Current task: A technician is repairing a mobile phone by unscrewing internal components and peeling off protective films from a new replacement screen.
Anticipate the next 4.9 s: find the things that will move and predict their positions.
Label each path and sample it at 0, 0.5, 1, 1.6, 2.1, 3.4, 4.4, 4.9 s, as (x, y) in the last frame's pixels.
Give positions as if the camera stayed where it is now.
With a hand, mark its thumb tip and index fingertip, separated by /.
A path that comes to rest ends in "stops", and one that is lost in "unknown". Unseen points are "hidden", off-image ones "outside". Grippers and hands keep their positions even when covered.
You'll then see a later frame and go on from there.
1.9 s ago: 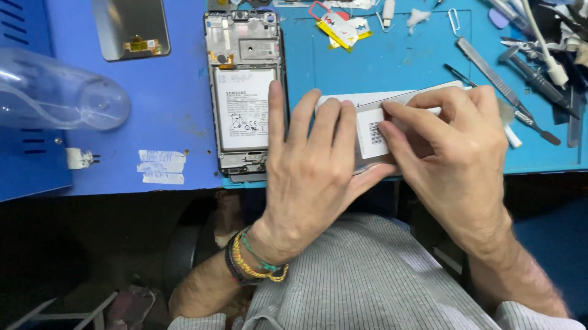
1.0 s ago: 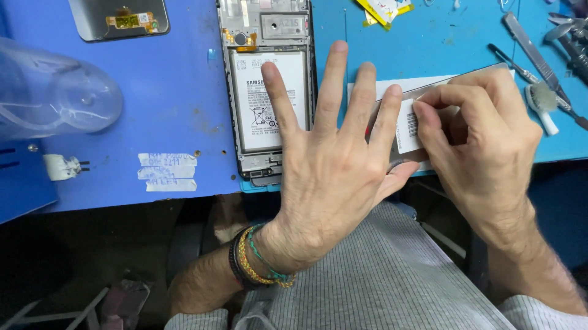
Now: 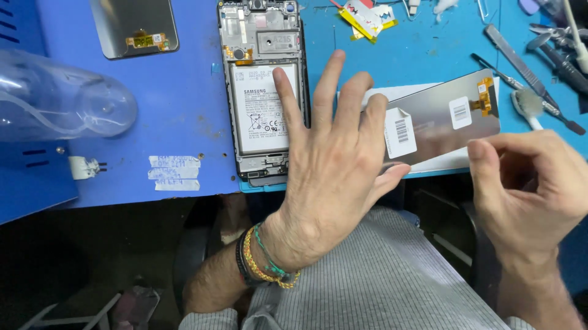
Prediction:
replacement phone screen with orange flex cable: (424, 125) (496, 137) (481, 119) (376, 85) (328, 134) (368, 122) (358, 64) (381, 65)
large white barcode sticker: (400, 132) (453, 158) (494, 182) (405, 126) (390, 143) (389, 138) (367, 113) (369, 123)
left hand: (409, 170)/(372, 104) (440, 172)/(454, 140) (468, 198)/(451, 150) (343, 105)/(444, 79) (352, 158)/(358, 153) (354, 242)/(372, 160) (307, 60)/(401, 19) (402, 175)/outside
right hand: (475, 135)/(486, 146) (462, 167)/(447, 167) (511, 110)/(523, 90) (432, 151)/(435, 145) (395, 166)/(408, 168) (389, 159)/(399, 162) (373, 113)/(369, 120) (369, 145)/(385, 140)

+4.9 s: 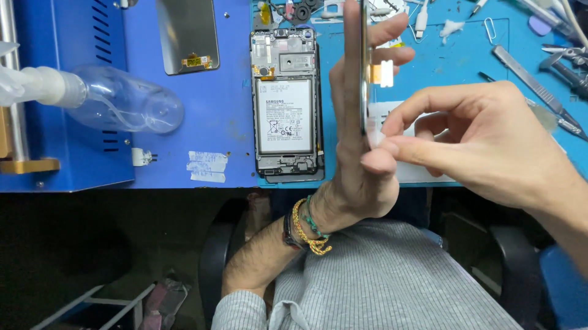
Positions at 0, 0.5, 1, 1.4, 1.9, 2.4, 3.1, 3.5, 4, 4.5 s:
replacement phone screen with orange flex cable: (365, 82) (383, 70) (380, 72) (370, 52) (407, 54) (391, 63) (383, 65) (406, 58) (408, 68) (393, 59)
large white barcode sticker: (374, 134) (391, 107) (382, 117) (382, 106) (399, 96) (390, 105) (384, 96) (400, 89) (394, 111) (389, 106)
left hand: (373, 167)/(349, 21) (369, 92)/(418, 62) (354, 70)/(421, 27) (362, 86)/(396, 21) (404, 88)/(427, 16) (374, 80)/(436, 70) (375, 97)/(412, 62) (414, 102)/(417, 22) (391, 76)/(446, 67) (381, 93)/(421, 43)
right hand: (372, 153)/(389, 150) (385, 125)/(391, 129) (381, 119)/(384, 123) (385, 116)/(380, 134) (386, 117)/(391, 135) (382, 124)/(381, 124) (383, 127)/(386, 133) (395, 117)/(397, 132) (389, 127)/(398, 129) (403, 131)/(390, 133)

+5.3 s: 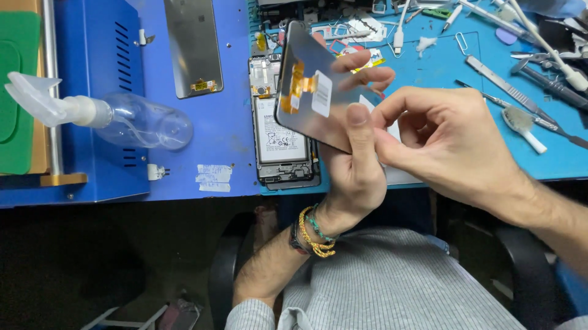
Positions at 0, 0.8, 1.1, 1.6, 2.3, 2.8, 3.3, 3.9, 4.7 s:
replacement phone screen with orange flex cable: (335, 103) (320, 100) (332, 97) (370, 83) (381, 93) (380, 81) (328, 122) (318, 111) (385, 102)
large white barcode sticker: (367, 106) (350, 120) (359, 124) (384, 106) (381, 127) (373, 126) (364, 125) (354, 133) (386, 146)
left hand: (356, 105)/(380, 83) (294, 130)/(298, 49) (306, 117)/(360, 74) (380, 109)/(403, 96) (384, 103)/(428, 115) (366, 134)/(379, 42) (331, 125)/(378, 100) (303, 126)/(285, 53) (390, 117)/(417, 148)
right hand: (366, 131)/(374, 138) (377, 131)/(365, 137) (365, 145)/(376, 148) (380, 136)/(382, 138) (385, 128)/(391, 134) (387, 141)/(394, 142) (363, 143)/(383, 145) (367, 166)/(375, 154) (394, 142)/(403, 145)

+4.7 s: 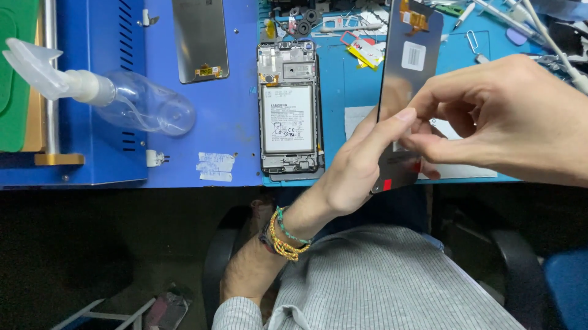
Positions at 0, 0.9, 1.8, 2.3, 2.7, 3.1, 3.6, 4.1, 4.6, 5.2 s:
replacement phone screen with orange flex cable: (405, 96) (411, 71) (344, 112) (372, 82) (390, 84) (410, 96) (411, 86) (352, 120) (345, 98) (384, 79)
large white barcode sticker: (401, 142) hidden (381, 119) (393, 104) (404, 119) (412, 127) (402, 125) (392, 122) (384, 125) (394, 115)
left hand: (411, 111)/(435, 144) (407, 110)/(430, 56) (348, 119)/(339, 40) (411, 103)/(386, 31) (393, 91)/(431, 105) (402, 90)/(446, 113) (418, 130)/(422, 51) (367, 109)/(322, 39) (344, 93)/(334, 23) (356, 81)/(429, 80)
right hand: (409, 138)/(418, 141) (404, 127)/(418, 130) (390, 132)/(397, 137) (403, 134)/(408, 137) (405, 132)/(427, 131) (415, 130)/(426, 132) (408, 129)/(422, 129) (393, 126)/(417, 132) (403, 136)/(398, 141) (398, 135)/(410, 136)

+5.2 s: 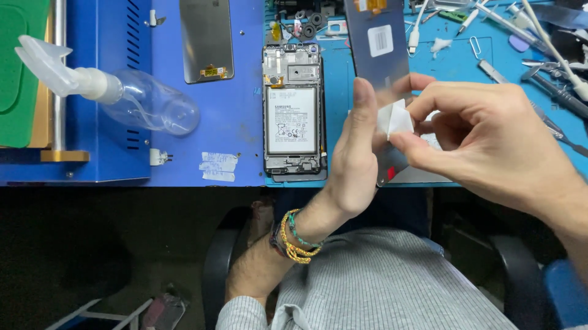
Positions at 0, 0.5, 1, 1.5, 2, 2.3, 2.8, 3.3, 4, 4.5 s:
replacement phone screen with orange flex cable: (386, 84) (407, 102) (398, 83) (365, 107) (340, 139) (340, 117) (377, 81) (426, 100) (405, 90) (353, 119)
large white barcode sticker: (395, 120) (405, 133) (414, 131) (398, 131) (382, 132) (387, 134) (403, 120) (420, 139) (416, 115) (401, 122)
left hand: (358, 86)/(429, 86) (384, 89)/(430, 104) (391, 125)/(428, 71) (397, 115)/(386, 44) (358, 132)/(316, 73) (345, 124)/(337, 51) (368, 98)/(415, 53) (394, 93)/(437, 167) (433, 118)/(439, 56) (372, 105)/(405, 73)
right hand: (398, 140)/(410, 141) (407, 133)/(426, 128) (417, 154)/(418, 128) (404, 130)/(408, 136) (388, 134)/(399, 142) (402, 175)/(407, 150) (397, 135)/(416, 135) (419, 148)/(431, 136) (408, 129)/(423, 130) (399, 122)/(422, 138)

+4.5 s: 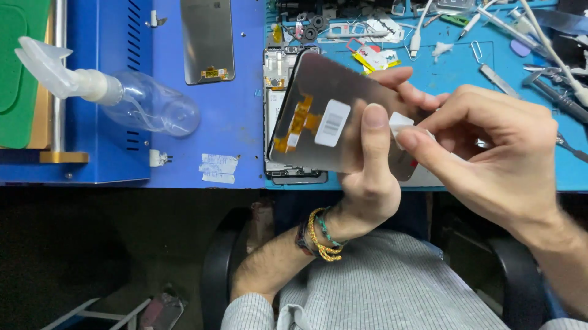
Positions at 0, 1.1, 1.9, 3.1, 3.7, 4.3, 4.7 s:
replacement phone screen with orange flex cable: (354, 124) (397, 101) (410, 100) (374, 98) (393, 104) (385, 102) (347, 118)
large white barcode sticker: (401, 127) (422, 141) hidden (428, 129) (409, 144) (409, 136) (409, 132)
left hand: (372, 110)/(406, 79) (418, 107)/(447, 104) (431, 139)/(439, 75) (407, 112)/(429, 124) (395, 84)/(445, 110) (405, 124)/(438, 133) (361, 123)/(411, 98)
right hand: (400, 127)/(422, 143) (417, 152)/(418, 142) (414, 130)/(418, 140) (406, 129)/(423, 130) (433, 175)/(433, 128) (406, 124)/(423, 128) (405, 124)/(426, 136)

